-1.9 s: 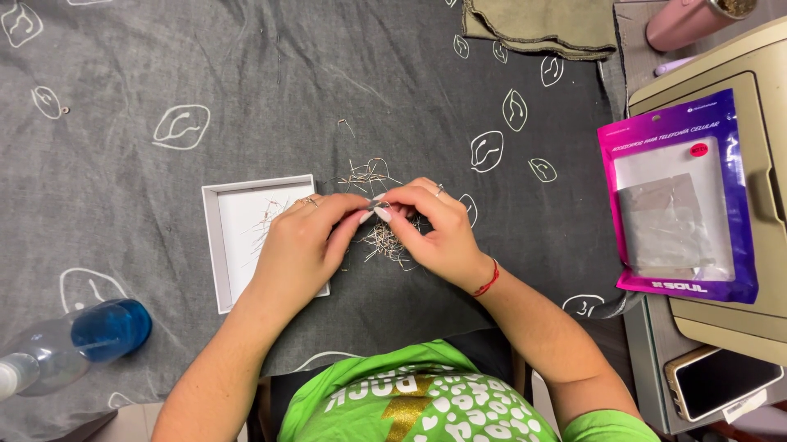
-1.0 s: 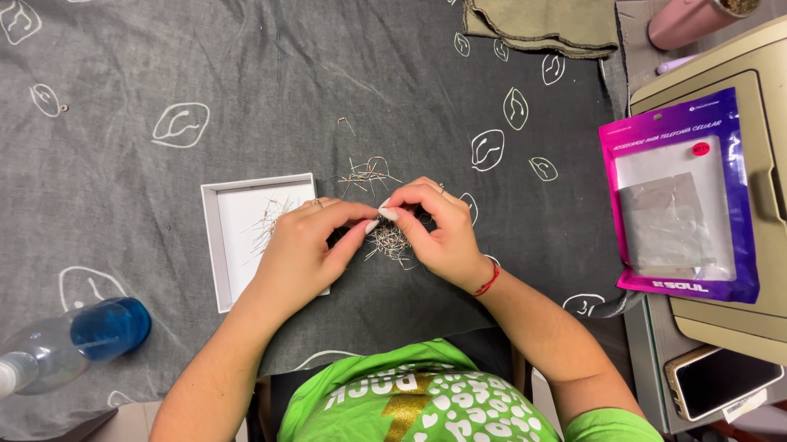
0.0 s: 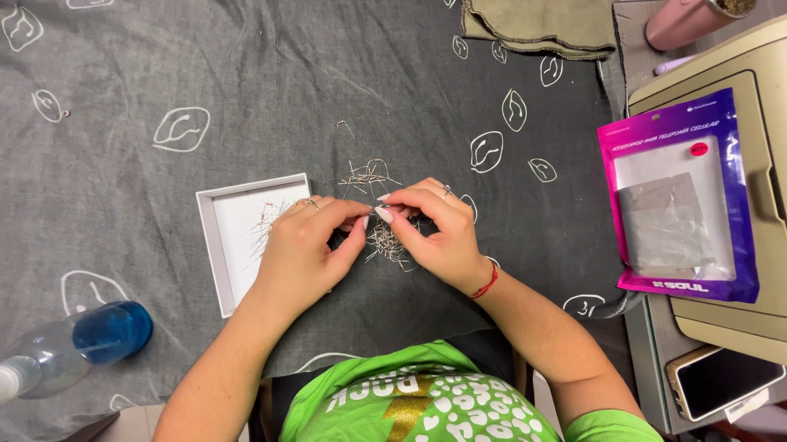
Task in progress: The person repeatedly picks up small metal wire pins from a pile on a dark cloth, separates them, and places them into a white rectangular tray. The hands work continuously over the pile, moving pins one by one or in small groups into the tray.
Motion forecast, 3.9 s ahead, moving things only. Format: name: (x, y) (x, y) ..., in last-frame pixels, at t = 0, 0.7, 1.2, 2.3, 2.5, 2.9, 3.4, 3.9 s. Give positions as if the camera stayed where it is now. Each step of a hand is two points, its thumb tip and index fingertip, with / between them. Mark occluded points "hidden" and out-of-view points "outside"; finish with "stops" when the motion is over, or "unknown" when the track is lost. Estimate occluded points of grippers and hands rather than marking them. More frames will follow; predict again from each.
right hand: (386, 209)/(385, 203) (382, 216)/(378, 214) (382, 221)/(380, 220) (391, 220)/(384, 221) stops

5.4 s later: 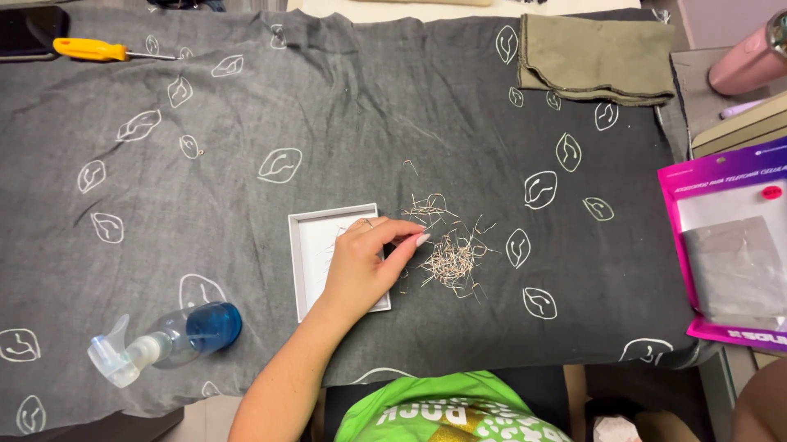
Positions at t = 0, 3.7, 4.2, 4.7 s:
thin metal wire pin: (427, 231) (353, 249) (348, 255) hidden
left hand: (419, 239)/(423, 234) (348, 251)/(349, 254) (337, 261)/(341, 259) (380, 240)/(383, 232)

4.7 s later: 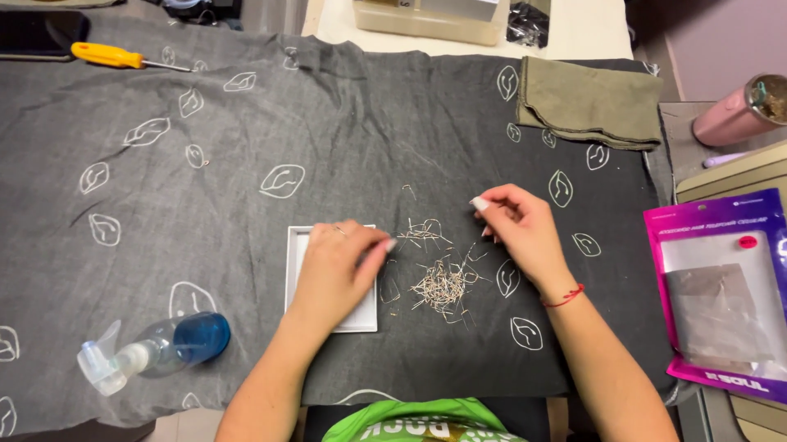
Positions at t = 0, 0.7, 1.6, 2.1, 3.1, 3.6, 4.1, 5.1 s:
thin metal wire pin: hidden (447, 240) (447, 240) (450, 239) (448, 237) (430, 259) stops
left hand: (385, 249)/(388, 241) (407, 270)/(408, 261) (418, 271)/(417, 262) (418, 271)/(417, 263) (418, 270)/(418, 262) (420, 271)/(428, 259) (411, 264)/(425, 261) (411, 263)/(423, 262)
right hand: (482, 206)/(479, 202) (455, 257)/(456, 248) (460, 251)/(461, 242) (463, 244)/(464, 238) (455, 245)/(455, 236) (433, 264)/(434, 252) (433, 266)/(429, 256) (433, 271)/(429, 258)

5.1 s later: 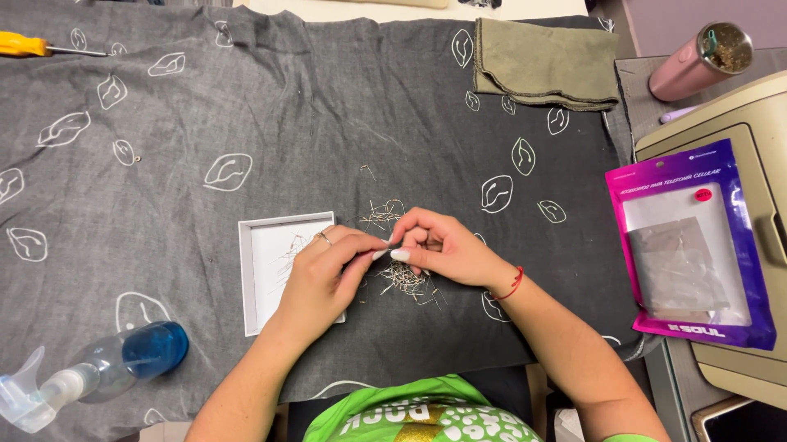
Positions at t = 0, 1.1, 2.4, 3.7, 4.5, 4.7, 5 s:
right hand: (397, 256)/(391, 243) (397, 254)/(391, 255) (397, 254)/(390, 253) (400, 240)/(394, 241) (399, 239)/(399, 237) (400, 235)/(400, 237) (402, 233)/(403, 236)

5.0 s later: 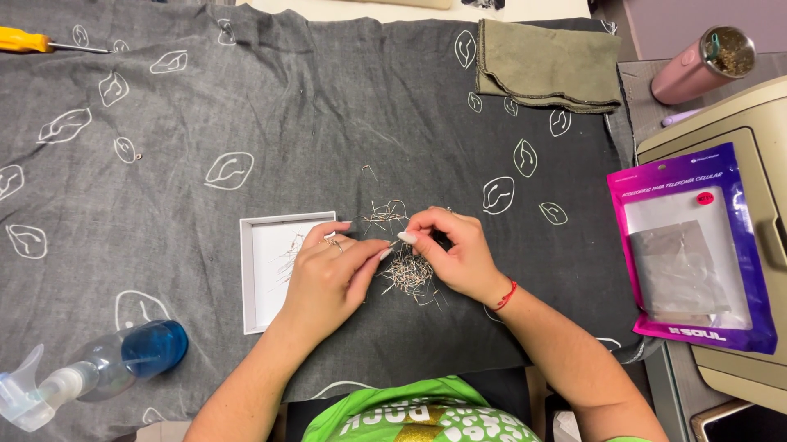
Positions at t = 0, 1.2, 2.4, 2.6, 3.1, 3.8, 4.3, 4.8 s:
thin metal wire pin: (395, 242) (393, 240) (307, 257) (307, 256) hidden hidden hidden hidden
thin metal wire pin: hidden hidden (438, 232) (438, 232) (430, 234) (427, 228) (414, 237) (408, 239)
left hand: (379, 251)/(386, 249) (380, 245)/(383, 243) (294, 266)/(298, 261) (298, 263)/(300, 261) (296, 256)/(297, 258) (458, 306)/(453, 298) (403, 234)/(402, 219) (405, 235)/(405, 222)
right hand: (404, 234)/(405, 236) (403, 232)/(401, 236) (427, 199)/(426, 197) (435, 218)/(433, 216) (437, 244)/(435, 232) (437, 240)/(437, 236) (423, 251)/(425, 243) (415, 248)/(413, 241)

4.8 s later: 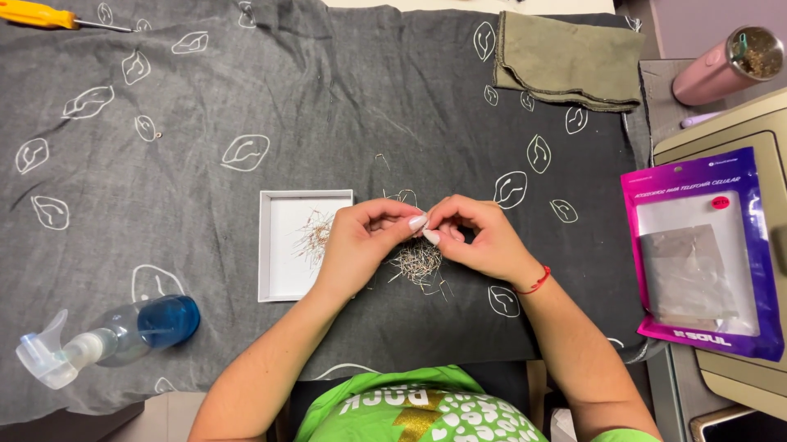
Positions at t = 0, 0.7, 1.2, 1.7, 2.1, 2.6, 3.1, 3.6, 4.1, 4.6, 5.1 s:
thin metal wire pin: (424, 226) (418, 218) (416, 219) (418, 218) (417, 216) (417, 215) (410, 217) (338, 186) (334, 218) hidden hidden
left hand: (422, 222)/(422, 209) (410, 213)/(414, 200) (410, 214)/(414, 203) (411, 217)/(417, 209) (408, 210)/(413, 200) (407, 209)/(412, 199) (398, 201)/(401, 192) (331, 189)/(335, 182) (321, 219)/(326, 219) (329, 221)/(328, 219) (350, 194)/(349, 195)
right hand: (430, 236)/(429, 229) (422, 222)/(418, 219) (418, 223)/(417, 223) (421, 224)/(415, 220) (423, 234)/(416, 218) (423, 235)/(417, 227) (425, 238)/(422, 238) (446, 193)/(443, 189) (427, 219)/(431, 212) (421, 223)/(428, 215) (419, 222)/(425, 218)

